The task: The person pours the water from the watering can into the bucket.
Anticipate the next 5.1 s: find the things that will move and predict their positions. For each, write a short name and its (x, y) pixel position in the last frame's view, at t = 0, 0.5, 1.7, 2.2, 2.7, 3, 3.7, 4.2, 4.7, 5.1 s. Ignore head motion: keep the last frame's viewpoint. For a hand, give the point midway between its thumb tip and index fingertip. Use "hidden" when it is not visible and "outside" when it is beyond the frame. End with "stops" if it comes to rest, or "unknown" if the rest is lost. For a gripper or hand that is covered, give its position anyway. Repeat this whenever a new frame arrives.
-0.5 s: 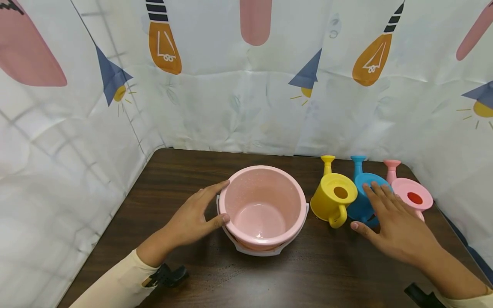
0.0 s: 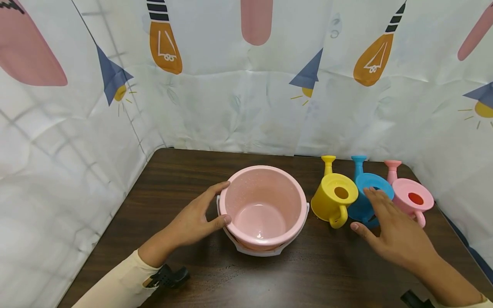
right hand: (354, 208) (348, 212) (337, 220) (333, 222) (333, 222) (335, 224) (341, 224) (345, 218) (347, 214) (352, 208)

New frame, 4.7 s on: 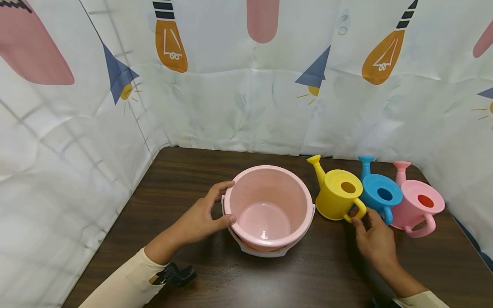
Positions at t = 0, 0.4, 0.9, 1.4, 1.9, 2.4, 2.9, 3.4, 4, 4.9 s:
yellow watering can: (338, 195) (342, 189) (346, 181) (348, 179) (352, 178) (347, 183) (341, 186) (338, 190) (334, 191) (329, 189)
right hand: (354, 215) (358, 210) (367, 202) (373, 199) (378, 198) (378, 196) (373, 201) (374, 197) (369, 197) (364, 186)

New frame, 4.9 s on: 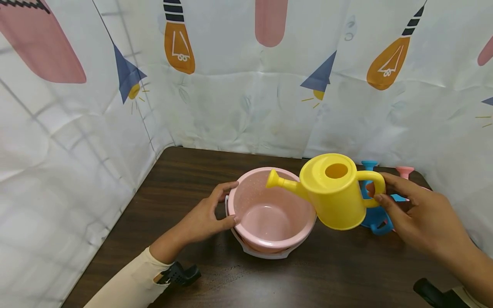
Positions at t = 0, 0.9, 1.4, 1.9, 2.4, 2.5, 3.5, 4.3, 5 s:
right hand: (368, 189) (369, 185) (366, 183) (364, 183) (363, 181) (363, 181) (360, 179) stops

